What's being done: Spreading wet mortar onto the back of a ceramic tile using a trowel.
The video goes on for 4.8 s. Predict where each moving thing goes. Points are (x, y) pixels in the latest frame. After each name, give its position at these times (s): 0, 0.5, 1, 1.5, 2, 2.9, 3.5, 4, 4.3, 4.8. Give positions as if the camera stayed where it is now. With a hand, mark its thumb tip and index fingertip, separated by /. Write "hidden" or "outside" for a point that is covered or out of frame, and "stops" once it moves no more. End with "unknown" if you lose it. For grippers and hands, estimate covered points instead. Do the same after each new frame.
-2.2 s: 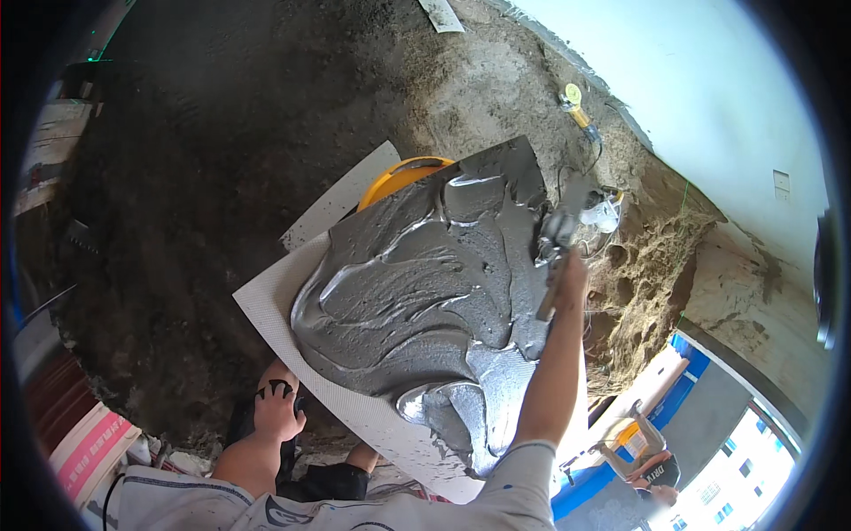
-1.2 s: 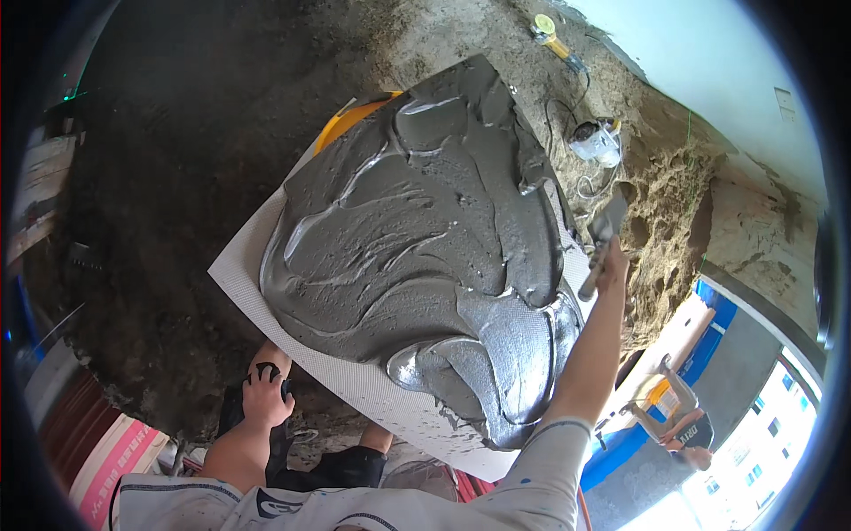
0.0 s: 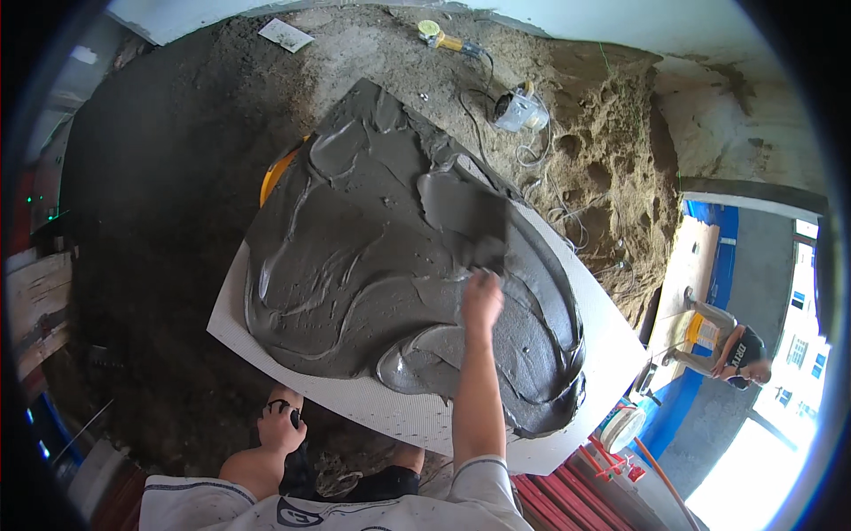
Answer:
metal trowel with wooden handle: (488, 252) (444, 209) (570, 384) (517, 267) (450, 204) (543, 349) (571, 252) (611, 334) (621, 313) (495, 409)
left hand: (303, 422)/(292, 413) (302, 418)/(291, 409) (313, 423)/(304, 412) (312, 425)/(302, 413) (294, 414)/(284, 404) (365, 464)/(351, 447) (371, 462)/(354, 447) (375, 467)/(358, 453) (389, 461)/(372, 445) (390, 470)/(375, 455)
right hand: (479, 271)/(483, 280) (437, 228)/(448, 237) (568, 394)/(559, 396) (526, 286)/(514, 295) (460, 218)/(444, 229) (550, 365)/(543, 375) (571, 261)/(572, 268) (618, 349)/(611, 354) (628, 329)/(623, 337) (507, 422)/(512, 415)

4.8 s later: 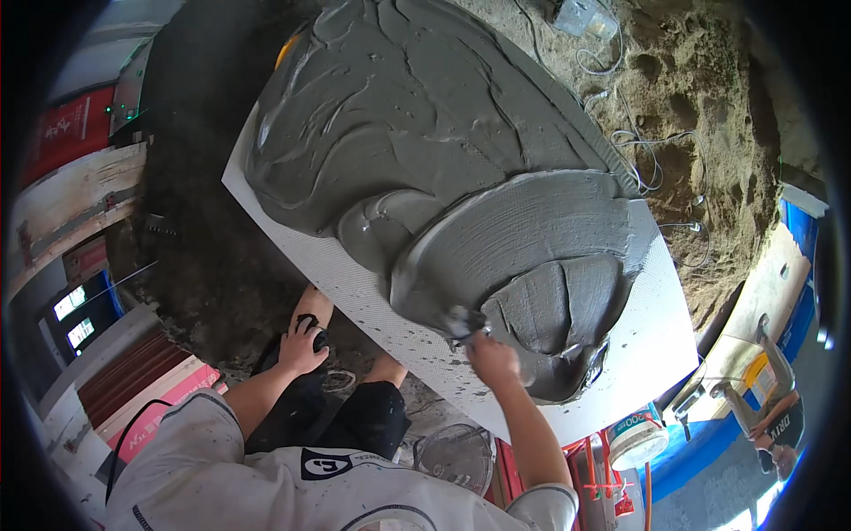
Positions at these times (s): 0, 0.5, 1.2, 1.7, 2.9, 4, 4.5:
metal trowel with wooden handle: (463, 323) (402, 275) (402, 309) (351, 279) (389, 349) (244, 230) (325, 294)
left hand: (325, 351)/(317, 330) (310, 349)/(305, 328) (210, 277)/(211, 267) (214, 314)/(215, 302) (215, 288)/(216, 272) (216, 292)/(216, 278) (217, 296)/(218, 280)
right hand: (471, 345)/(484, 341) (421, 293)/(435, 293) (391, 327)/(403, 331) (356, 299)/(374, 300) (378, 355)/(374, 352) (240, 252)/(246, 258) (304, 302)/(306, 308)

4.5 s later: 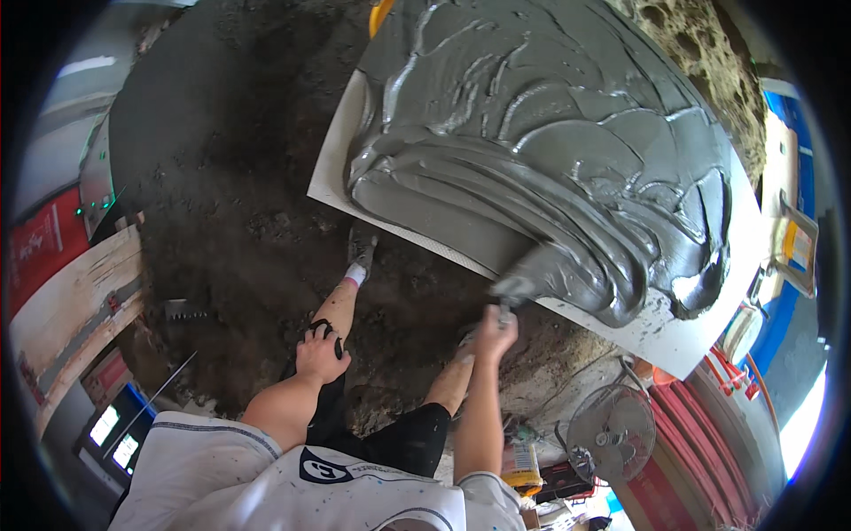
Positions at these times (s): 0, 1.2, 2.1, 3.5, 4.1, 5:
metal trowel with wooden handle: (515, 288) (359, 87) (496, 184) (353, 235) (365, 80) (377, 214)
left hand: (343, 356)/(333, 336) (316, 333)/(306, 316) (322, 340)/(312, 324) (329, 342)/(318, 323) (318, 323)/(309, 308) (231, 265)/(233, 262)
right hand: (490, 308)/(491, 316) (375, 110)/(390, 97) (480, 210)/(478, 227) (352, 270)/(361, 272) (375, 96)/(400, 94) (375, 241)/(388, 244)

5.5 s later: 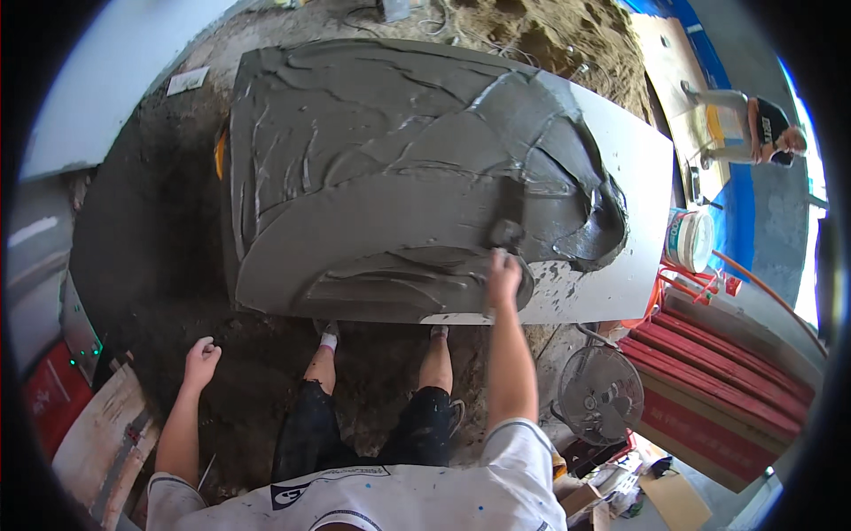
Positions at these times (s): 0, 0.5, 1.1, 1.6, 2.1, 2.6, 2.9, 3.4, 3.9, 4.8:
metal trowel with wooden handle: (507, 232) (496, 280) (629, 238) (605, 199) (581, 158) (620, 155) (645, 189) (580, 127) (529, 114) (674, 175)
left hand: (219, 345)/(214, 336) (317, 362)/(307, 342) (315, 530)/(308, 527) (353, 497)/(339, 487) (348, 474)/(337, 466) (409, 452)/(394, 445) (465, 464)/(450, 460) (460, 461)/(447, 457) (428, 467)/(418, 462) (574, 391)/(556, 384)
right hand: (502, 250)/(502, 261) (501, 305)/(507, 310) (623, 254)/(613, 252) (598, 224)/(601, 227) (594, 181)/(583, 189) (619, 170)/(621, 179) (650, 196)/(639, 200) (579, 145)/(581, 155) (542, 128)/(534, 139) (685, 189)/(681, 197)

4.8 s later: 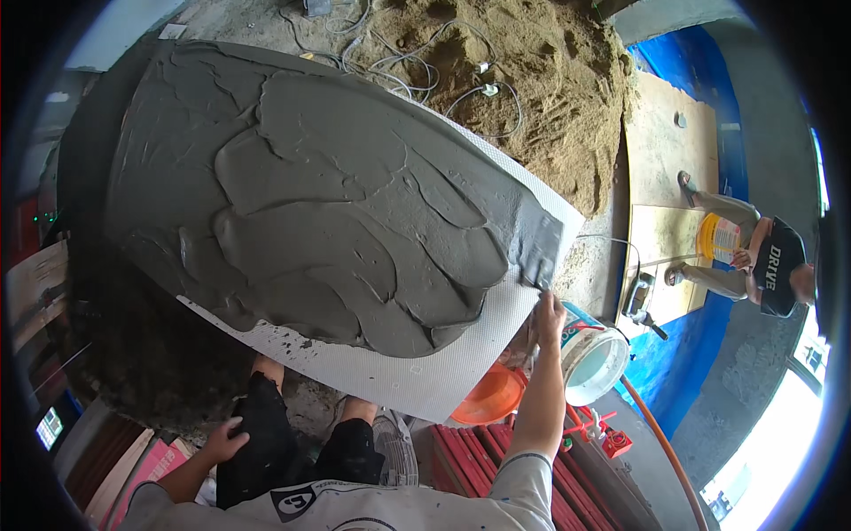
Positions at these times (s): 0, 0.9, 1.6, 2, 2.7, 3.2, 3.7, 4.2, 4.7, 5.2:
metal trowel with wooden handle: (540, 265) (479, 97) (541, 185) (425, 349) (489, 334) (538, 320) (537, 315) (496, 262) (487, 234) (574, 274)
left hand: (243, 435)/(238, 419) (273, 396)/(261, 373) (287, 394)/(275, 372) (271, 397)/(260, 377) stops
right hand: (550, 292)/(539, 302) (440, 124)/(446, 131) (551, 209)/(552, 221) (434, 365)/(443, 361) (482, 364)/(482, 373) (532, 344)/(526, 352) (530, 339)/(517, 345) (479, 290)/(486, 299) (485, 260)/(481, 268) (573, 289)/(562, 300)

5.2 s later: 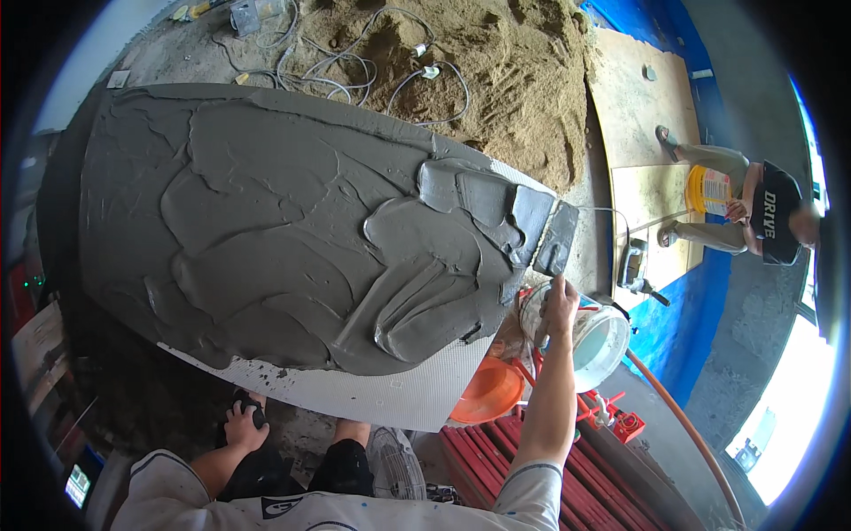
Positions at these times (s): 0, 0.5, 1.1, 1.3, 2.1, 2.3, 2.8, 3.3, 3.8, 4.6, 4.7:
metal trowel with wooden handle: (555, 255) (470, 185) (542, 259) (501, 240) (299, 355) (248, 366) (217, 350) (231, 364) (155, 317) (124, 294) (146, 284)
left hand: (266, 428)/(251, 411) (266, 429)/(251, 413) (265, 432)/(252, 414) (272, 430)/(257, 411) (214, 446)/(208, 425) (190, 446)/(186, 431) (166, 453)/(164, 442) (152, 425)/(138, 399) (142, 415)/(135, 396) stops
right hand: (557, 272)/(546, 286) (471, 205)/(483, 218) (550, 281)/(541, 289) (534, 275)/(526, 282) (275, 379)/(274, 385) (254, 392)/(266, 394) (219, 371)/(222, 377) (231, 374)/(225, 379) (154, 340)/(165, 339) (127, 318)/(138, 319) (145, 307)/(157, 311)

